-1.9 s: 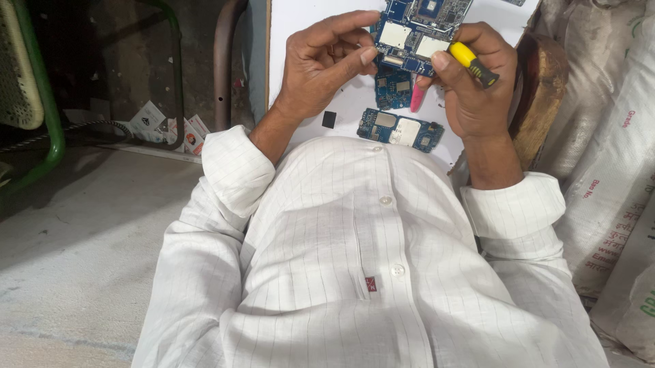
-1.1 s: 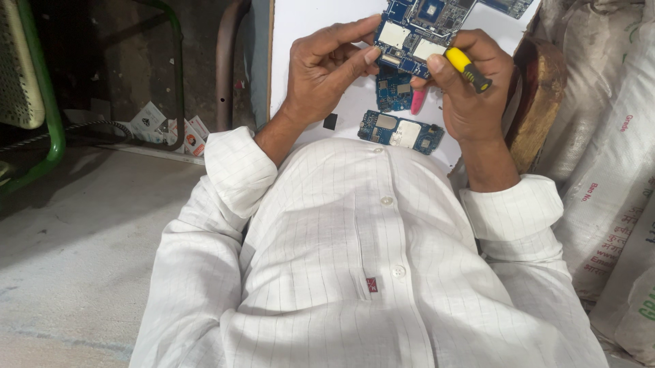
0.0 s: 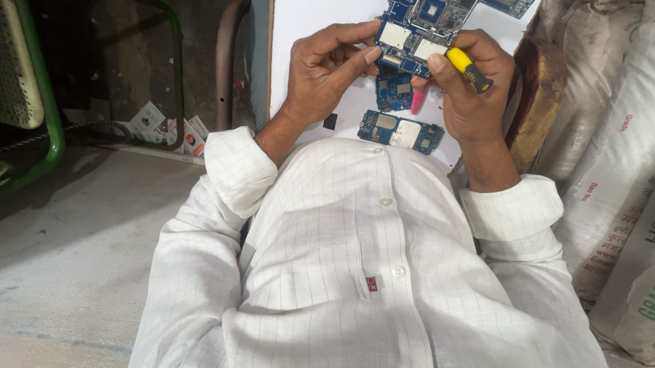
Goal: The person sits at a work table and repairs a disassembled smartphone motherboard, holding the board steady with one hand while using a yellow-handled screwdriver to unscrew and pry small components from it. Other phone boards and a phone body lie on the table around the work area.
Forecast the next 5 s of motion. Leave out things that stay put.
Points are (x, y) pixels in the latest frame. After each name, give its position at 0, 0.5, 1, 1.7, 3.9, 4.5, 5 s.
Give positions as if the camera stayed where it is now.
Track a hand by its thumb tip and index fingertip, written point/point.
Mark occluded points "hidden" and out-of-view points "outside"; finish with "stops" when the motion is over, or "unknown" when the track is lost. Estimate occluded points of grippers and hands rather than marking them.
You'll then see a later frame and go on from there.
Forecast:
large blue L-shaped motherboard: (427, 19) (427, 19) (426, 19) (426, 18) (390, 24) (407, 24) (427, 13)
yellow-handled screwdriver: (463, 63) (462, 63) (463, 63) (465, 62) (426, 62) (440, 61) (457, 58)
right hand: (436, 59)/(437, 45) (436, 58)/(436, 46) (436, 58)/(436, 46) (438, 59)/(437, 47) (402, 60)/(398, 54) (416, 60)/(414, 50) (430, 54)/(432, 41)

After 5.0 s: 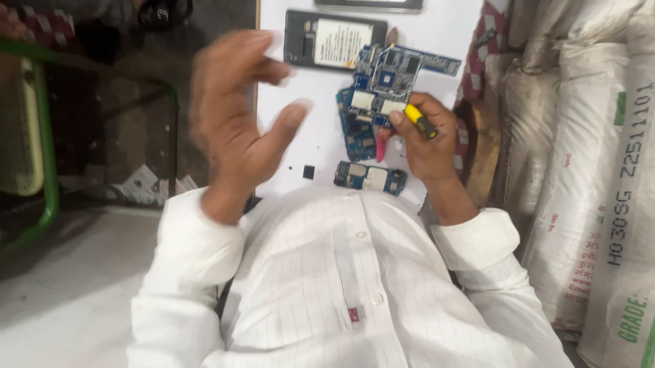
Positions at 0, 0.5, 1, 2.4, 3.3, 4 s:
large blue L-shaped motherboard: (386, 83) (376, 92) (372, 94) (382, 87) (392, 82) (393, 86)
yellow-handled screwdriver: (416, 116) (408, 123) (403, 125) (417, 118) (422, 114) (426, 115)
left hand: (297, 88)/(243, 36) (351, 123)/(344, 71) (355, 125)/(346, 74) (359, 127)/(345, 73) (355, 125)/(352, 97) (359, 130)/(355, 101)
right hand: (393, 114)/(393, 103) (385, 120)/(387, 108) (381, 124)/(382, 110) (397, 115)/(397, 100) stops

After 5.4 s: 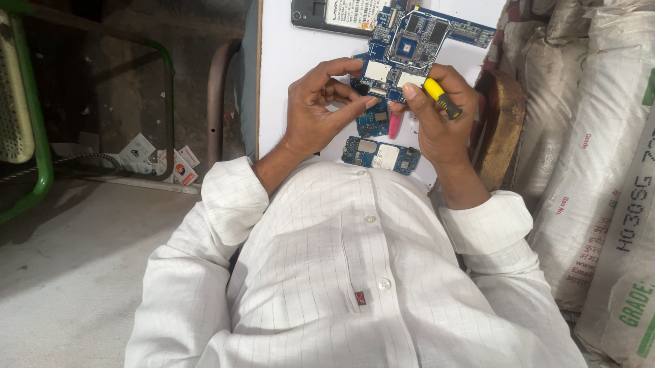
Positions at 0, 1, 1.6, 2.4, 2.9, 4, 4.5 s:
large blue L-shaped motherboard: (404, 54) (373, 83) (373, 85) (390, 72) (415, 65) (408, 58) (410, 58)
yellow-handled screwdriver: (436, 93) (415, 110) (415, 111) (433, 98) (447, 88) (436, 95) (441, 92)
left hand: (369, 101)/(361, 64) (335, 64)/(350, 48) (342, 71)/(349, 61) (327, 67)/(350, 57) (345, 79)/(357, 74) (358, 91)/(360, 64) (367, 102)/(366, 67)
right hand: (410, 87)/(410, 73) (387, 107)/(388, 104) (388, 109)/(389, 104) (407, 98)/(403, 90) (434, 84)/(421, 80) (411, 86)/(412, 80) (415, 86)/(414, 78)

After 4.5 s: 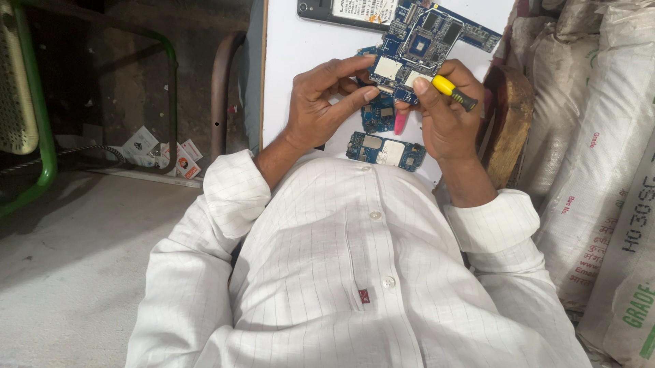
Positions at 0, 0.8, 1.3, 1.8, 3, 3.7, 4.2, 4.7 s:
large blue L-shaped motherboard: (417, 52) (413, 54) (413, 54) (413, 55) (408, 56) stops
left hand: (372, 97)/(372, 61) (377, 101)/(369, 58) (378, 100)/(368, 56) (377, 101)/(367, 57) (377, 101)/(365, 66) (375, 100)/(361, 68) (375, 102)/(361, 70) (376, 108)/(356, 72)
right hand: (421, 81)/(421, 73) (415, 84)/(416, 77) (414, 85)/(414, 78) (414, 85)/(415, 78) (412, 84)/(412, 79) (410, 84)/(412, 84) (411, 84)/(411, 85) (413, 84)/(409, 79)

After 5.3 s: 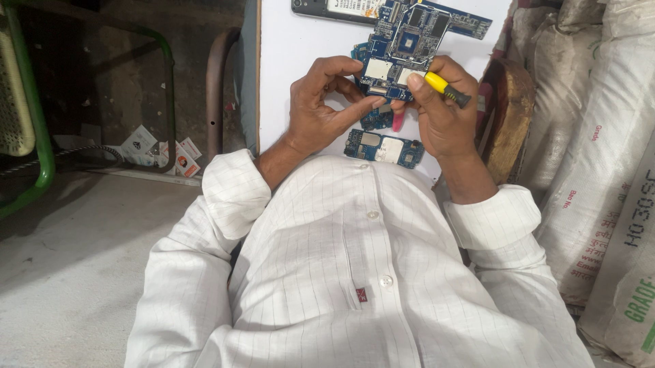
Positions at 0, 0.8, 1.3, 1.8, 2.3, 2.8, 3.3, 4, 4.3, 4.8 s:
large blue L-shaped motherboard: (406, 50) (409, 48) (408, 47) (409, 48) (409, 48) (405, 47) (405, 48) (399, 51) (394, 55) (393, 56)
yellow-handled screwdriver: (440, 85) (441, 85) (441, 84) (441, 84) (440, 85) (437, 87) (438, 87) (431, 90) (427, 94) (425, 94)
left hand: (376, 102)/(359, 66) (375, 98)/(361, 59) (375, 98)/(360, 58) (373, 97)/(360, 58) (374, 96)/(360, 54) (371, 93)/(358, 49) (370, 95)/(358, 52) (364, 88)/(353, 53) (364, 86)/(349, 58) (362, 85)/(347, 61)
right hand: (415, 77)/(410, 75) (416, 77)/(410, 73) (416, 77)/(409, 74) (414, 76)/(409, 75) (414, 76)/(409, 73) (410, 75)/(404, 75) (409, 77)/(404, 77) (402, 80)/(398, 80) (398, 83)/(395, 81) (398, 83)/(395, 85)

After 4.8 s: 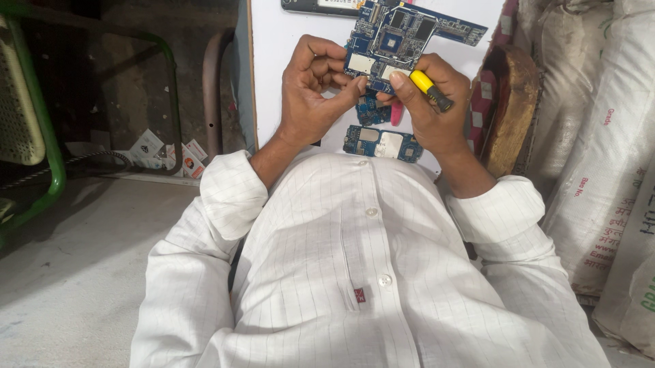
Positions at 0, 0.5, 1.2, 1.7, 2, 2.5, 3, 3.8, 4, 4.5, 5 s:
large blue L-shaped motherboard: (390, 48) (389, 47) (389, 48) (399, 39) (401, 37) (398, 38) (394, 40) (395, 43) (396, 42) (395, 41) (389, 42)
yellow-handled screwdriver: (425, 85) (425, 85) (425, 85) (435, 78) (437, 77) (434, 76) (433, 77) (439, 77) (440, 77) (436, 78) (429, 80)
left hand: (360, 79)/(343, 56) (362, 79)/(344, 55) (362, 80)/(343, 55) (364, 85)/(353, 49) (363, 87)/(357, 49) (361, 87)/(355, 51) (361, 91)/(351, 57) (368, 96)/(354, 67) (368, 95)/(354, 68) (364, 95)/(352, 62) (358, 93)/(348, 59)
right hand: (396, 75)/(393, 77) (395, 76)/(393, 76) (395, 76)/(393, 76) (405, 68)/(401, 68) (407, 67)/(403, 67) (405, 68)/(402, 66) (403, 68)/(399, 64) (409, 67)/(403, 63) (409, 68)/(404, 63) (407, 67)/(400, 64) (399, 69)/(394, 67)

